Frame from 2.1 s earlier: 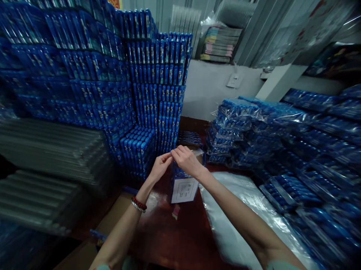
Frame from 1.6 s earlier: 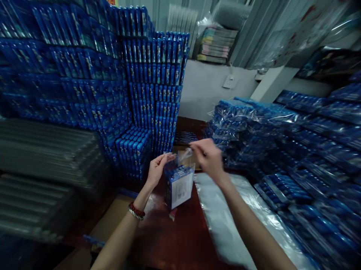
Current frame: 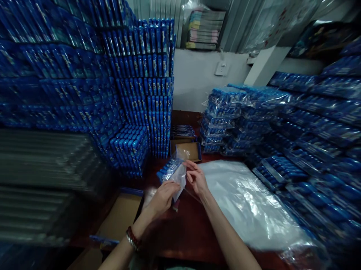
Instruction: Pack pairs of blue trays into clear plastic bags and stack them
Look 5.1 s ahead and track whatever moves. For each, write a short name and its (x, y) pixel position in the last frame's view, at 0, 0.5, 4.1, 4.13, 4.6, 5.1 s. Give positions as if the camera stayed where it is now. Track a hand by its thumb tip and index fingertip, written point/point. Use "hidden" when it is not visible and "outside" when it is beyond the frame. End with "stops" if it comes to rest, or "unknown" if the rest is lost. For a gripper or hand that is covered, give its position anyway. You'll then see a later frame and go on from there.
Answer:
bagged box of blue packs: (172, 178) (172, 177) (234, 82) stops
left hand: (173, 191)/(184, 190) (165, 194)/(175, 197) (210, 83)/(210, 88) (207, 87)/(206, 92) (150, 199)/(150, 196) (140, 242)/(136, 225)
right hand: (189, 170)/(184, 161) (187, 162)/(187, 168) (264, 97)/(261, 93) (260, 107)/(256, 103) (183, 180)/(180, 172) (178, 160)/(178, 157)

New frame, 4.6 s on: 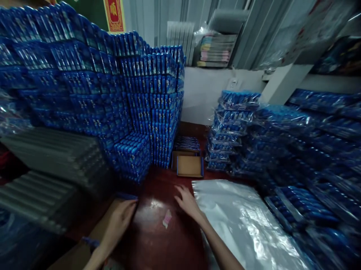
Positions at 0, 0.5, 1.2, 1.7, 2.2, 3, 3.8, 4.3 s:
tray of blue bottles: (132, 145) (132, 145) (132, 145) (134, 148) (166, 187) (166, 231) (170, 231) (169, 233)
blue cardboard tray: (190, 166) (189, 165) (165, 219) (153, 228) (153, 228) (153, 228) (165, 263) (163, 266)
clear plastic bag: hidden hidden hidden hidden hidden hidden (242, 227) (234, 226)
left hand: (136, 206)/(139, 203) (122, 250)/(123, 230) (128, 156)/(112, 147) (120, 149)/(124, 150) (151, 192)/(152, 180) (171, 203)/(173, 196) (159, 212)/(159, 200) (163, 211)/(167, 203)
right hand: (176, 194)/(175, 184) (177, 172)/(177, 170) (171, 240)/(167, 237) (143, 140)/(143, 137) (173, 191)/(185, 178) (176, 204)/(174, 200) (227, 237)/(227, 241) (237, 234)/(234, 240)

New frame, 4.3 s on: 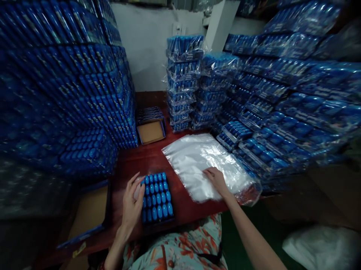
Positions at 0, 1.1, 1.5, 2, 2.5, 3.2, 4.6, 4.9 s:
tray of blue bottles: (156, 197) (156, 197) (156, 197) (156, 197) (156, 197) (161, 214) (162, 211) (157, 199)
blue cardboard tray: (159, 223) (159, 223) (159, 223) (159, 223) (159, 223) (161, 217) (163, 216) (158, 206)
clear plastic bag: (202, 165) (166, 155) (155, 158) (140, 133) (151, 157) (153, 167) (159, 196) (155, 186)
left hand: (143, 185)/(145, 177) (163, 146)/(156, 150) (149, 149)/(145, 153) (116, 141)/(107, 151) (141, 177)/(143, 177) (143, 188)/(142, 192) (138, 257)/(148, 254) unknown
right hand: (204, 169)/(203, 174) (164, 143)/(170, 153) (163, 160)/(168, 158) (162, 139)/(162, 140) (167, 166)/(165, 169) (172, 176)/(172, 178) (190, 234)/(181, 233) unknown

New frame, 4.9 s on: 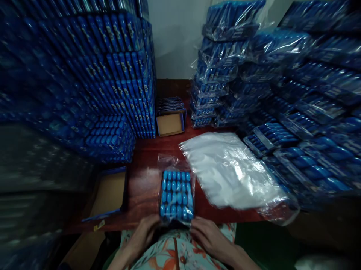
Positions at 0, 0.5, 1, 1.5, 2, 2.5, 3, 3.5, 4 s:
tray of blue bottles: (174, 198) (166, 165) (158, 162) (156, 158) (152, 159) (152, 159) (154, 157) (158, 160) (161, 162)
blue cardboard tray: (174, 204) (167, 176) (157, 181) (154, 175) (149, 177) (150, 174) (154, 172) (164, 168) (165, 171)
clear plastic bag: (173, 184) (172, 159) (164, 148) (162, 146) (162, 149) (160, 150) (159, 153) (167, 157) (165, 162)

